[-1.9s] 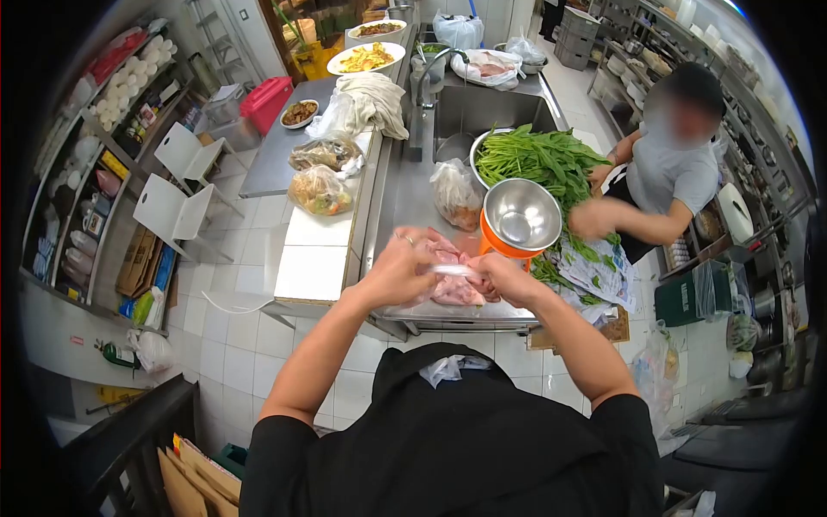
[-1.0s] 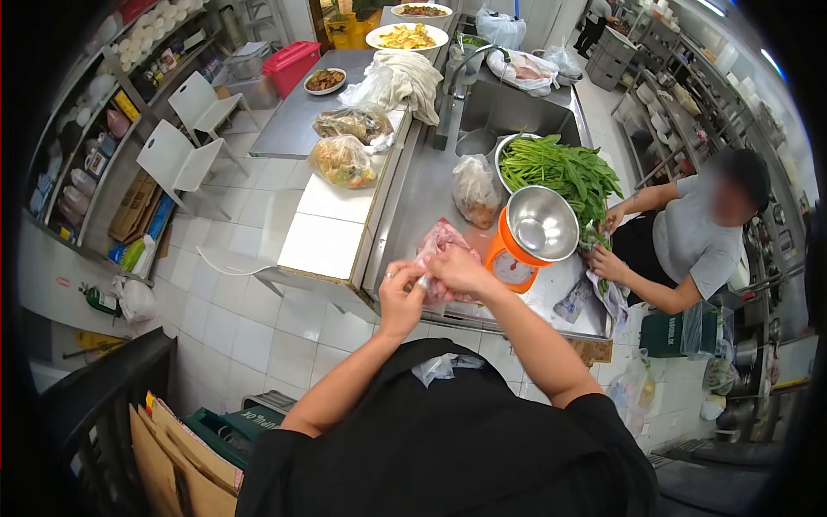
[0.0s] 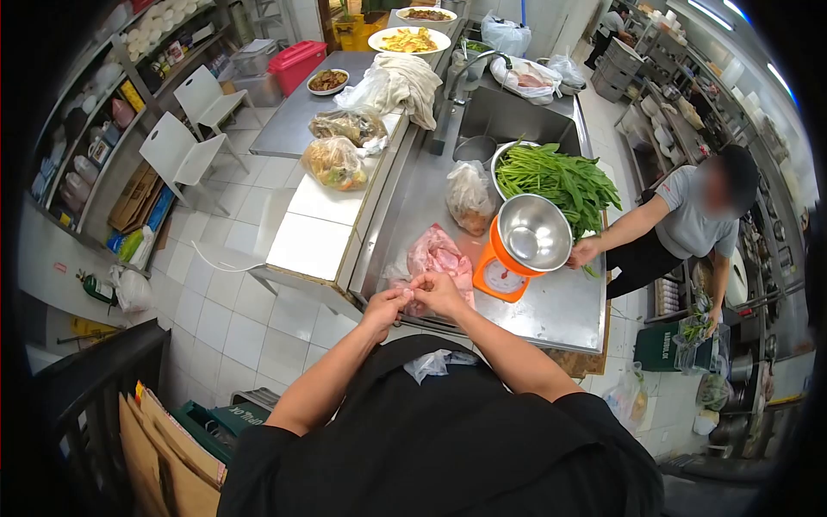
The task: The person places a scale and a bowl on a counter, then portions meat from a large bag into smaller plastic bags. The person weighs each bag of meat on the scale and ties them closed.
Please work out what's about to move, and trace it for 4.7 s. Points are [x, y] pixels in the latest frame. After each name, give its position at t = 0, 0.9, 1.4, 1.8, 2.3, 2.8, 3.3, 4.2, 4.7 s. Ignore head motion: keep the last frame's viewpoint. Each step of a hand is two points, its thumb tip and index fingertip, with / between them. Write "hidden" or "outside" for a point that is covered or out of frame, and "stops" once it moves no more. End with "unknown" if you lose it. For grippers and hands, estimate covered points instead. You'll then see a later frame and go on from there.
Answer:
small clear bag of meat: [413, 300] [426, 247] [419, 210] stops
small clear plastic bag: hidden hidden [456, 359] [447, 323] [423, 248] [401, 285] [395, 289] [395, 285] [399, 283]
left hand: [411, 289]/[413, 292] [420, 234]/[417, 233] [446, 359]/[439, 339] [411, 310]/[401, 312] [394, 272]/[403, 256] [384, 307]/[386, 302] [372, 312]/[372, 303] [382, 300]/[382, 288] [393, 302]/[390, 292]
right hand: [410, 287]/[411, 287] [470, 271]/[466, 265] [481, 359]/[477, 348] [487, 331]/[495, 327] [446, 263]/[452, 246] [429, 281]/[427, 261] [431, 265]/[432, 245] [440, 250]/[440, 241] [429, 258]/[434, 240]

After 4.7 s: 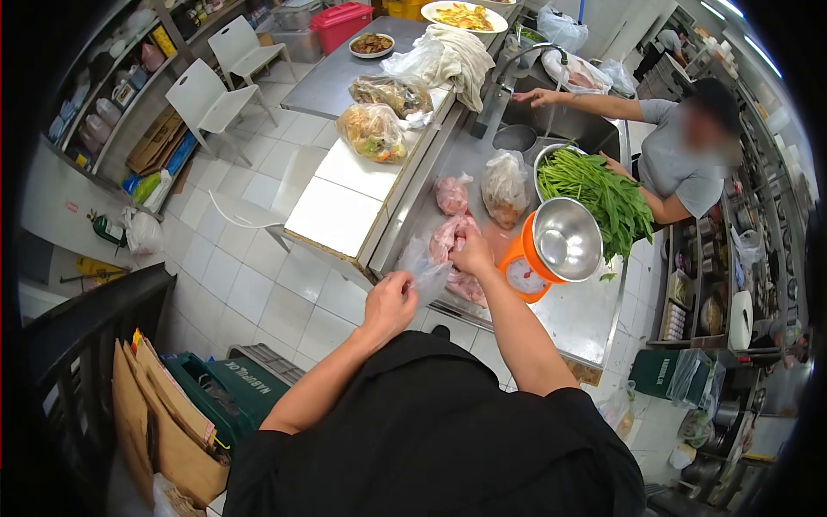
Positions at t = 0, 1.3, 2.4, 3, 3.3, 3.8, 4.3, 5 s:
small clear plastic bag: [423, 269] [420, 271] [430, 267] [442, 270] [442, 279] [426, 277] [427, 280] [443, 269]
raw meat piece: hidden hidden hidden [474, 287] [454, 287] hidden hidden hidden
left hand: [413, 287]/[411, 276] [411, 272]/[419, 275] [423, 250]/[423, 255] [436, 254]/[437, 256] [437, 258]/[437, 258] [420, 257]/[420, 263] [431, 262]/[430, 268] [429, 250]/[432, 252]
right hand: [455, 244]/[463, 226] [453, 236]/[447, 225] [474, 231]/[476, 225] [484, 262]/[478, 263] [446, 248]/[437, 249] [463, 244]/[474, 228] [482, 239]/[475, 229] [443, 263]/[431, 252]

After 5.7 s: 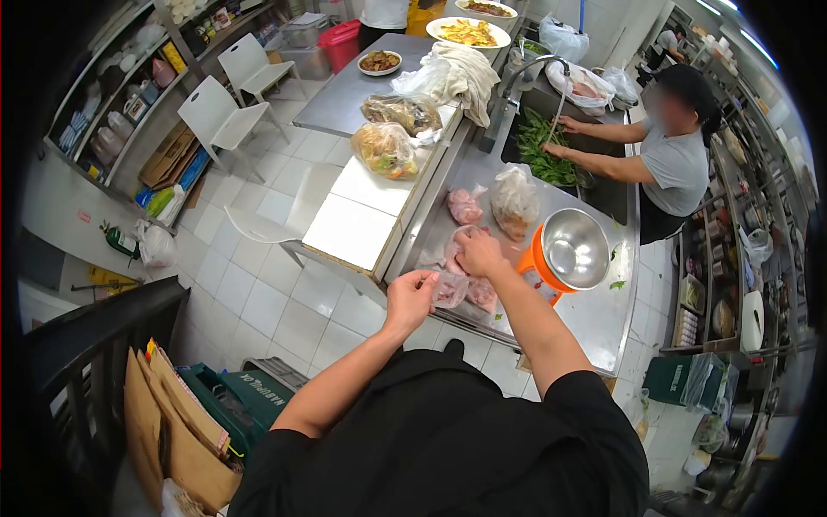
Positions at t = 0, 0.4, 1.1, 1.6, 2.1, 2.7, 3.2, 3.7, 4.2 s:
small clear plastic bag: [447, 288] [450, 287] [452, 290] [604, 238] [598, 247] [582, 243] stops
raw meat piece: hidden hidden hidden hidden [490, 276] [560, 328] [579, 215] hidden hidden
left hand: [437, 271]/[439, 276] [441, 266]/[441, 269] [443, 271]/[445, 277] [614, 190]/[610, 203] [612, 210]/[604, 213] [583, 202]/[572, 207] [576, 203]/[579, 210] [587, 205]/[572, 213] [600, 234]/[591, 223]
right hand: [461, 252]/[458, 237] [461, 253]/[457, 235] [466, 256]/[480, 230] [468, 240]/[486, 232] [485, 274]/[491, 267] [569, 324]/[572, 318] [586, 211]/[592, 216] [614, 234]/[614, 229] [620, 275]/[624, 265]

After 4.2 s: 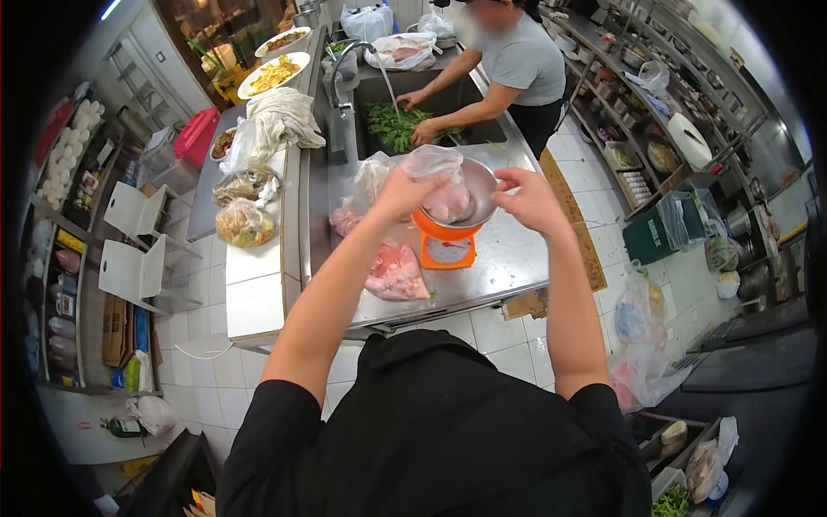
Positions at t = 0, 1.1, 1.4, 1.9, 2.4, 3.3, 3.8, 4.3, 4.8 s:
small clear plastic bag: [442, 187] [347, 254] [371, 329] [402, 299] [389, 270] [359, 288] [368, 309] stops
left hand: [447, 169]/[440, 164] [347, 229]/[367, 227] [395, 306]/[397, 312] [393, 308]/[388, 302] [389, 245]/[388, 236] [364, 298]/[364, 295] [361, 301]/[364, 297] [364, 303]/[368, 301] [366, 302]/[370, 304]
right hand: [496, 189]/[497, 177] [322, 219]/[317, 192] [381, 295]/[351, 282] [413, 304]/[416, 313] [426, 239]/[419, 260] [352, 279]/[373, 275] [365, 309]/[366, 310] [369, 303]/[374, 301] [368, 303]/[370, 305]

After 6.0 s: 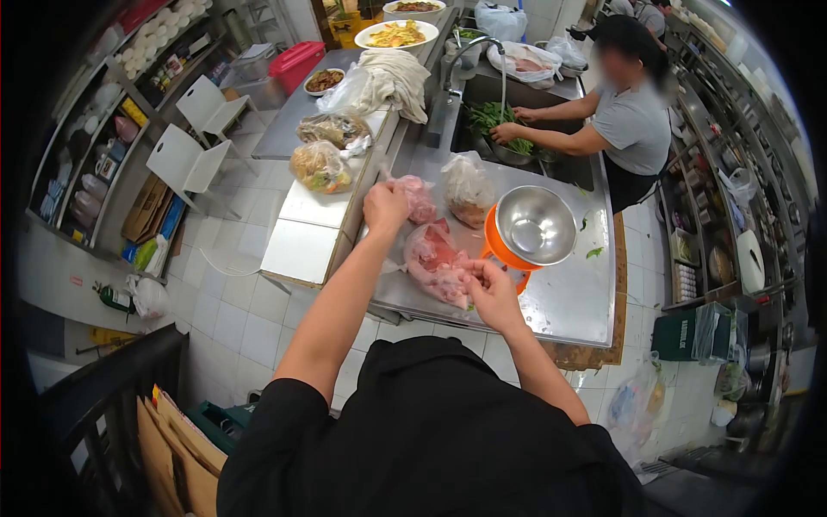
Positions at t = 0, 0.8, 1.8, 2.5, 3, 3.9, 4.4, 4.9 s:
small clear plastic bag: [410, 194] [403, 218] stops
small clear plastic bag: hidden hidden [454, 372] [455, 287] [372, 306] [400, 294] [398, 283] [422, 280]
left hand: [401, 181]/[393, 187] [448, 362]/[448, 350] [460, 357]/[454, 360] [450, 296]/[441, 276] [377, 313]/[362, 320] [406, 300]/[396, 295] [405, 287]/[399, 282] [426, 306]/[415, 297]
right hand: [465, 275]/[464, 263] [494, 314]/[492, 306] [509, 327]/[506, 318] [467, 276]/[473, 289] [473, 269]/[486, 248] [453, 290]/[442, 266] [467, 256]/[470, 244] [467, 270]/[465, 261]

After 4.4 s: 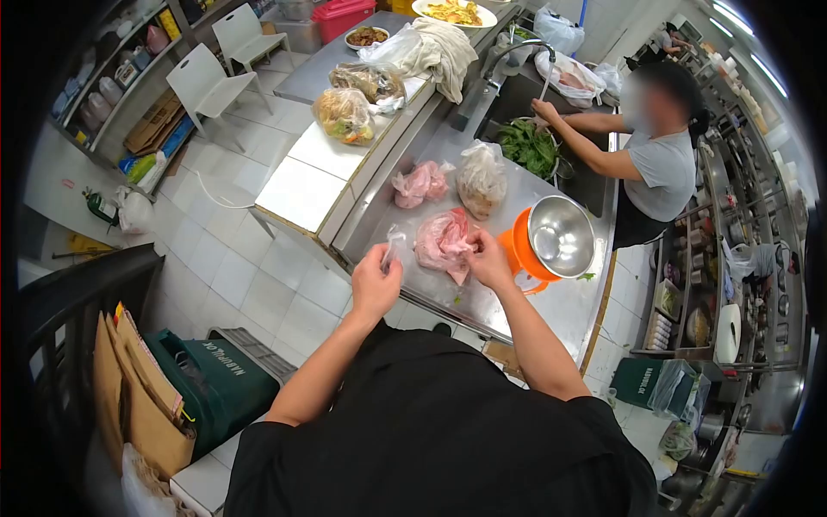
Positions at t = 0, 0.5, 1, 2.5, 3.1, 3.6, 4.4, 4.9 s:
small clear plastic bag: [392, 252] [415, 256] [399, 259] [429, 268] [436, 273] [442, 276] [419, 263] [408, 266]
raw meat piece: hidden hidden [471, 239] [512, 252] [468, 279] [474, 272] hidden hidden
left hand: [398, 259]/[392, 252] [412, 283]/[403, 271] [411, 265]/[394, 267] [423, 258]/[421, 256] [430, 255]/[433, 257] [431, 258]/[429, 255] [409, 245]/[414, 246] [384, 247]/[390, 248]
right hand: [466, 244]/[472, 234] [461, 258]/[460, 249] [466, 238]/[474, 230] [499, 235]/[501, 223] [457, 270]/[458, 262] [461, 269]/[461, 262] [431, 259]/[426, 255] [437, 253]/[437, 243]

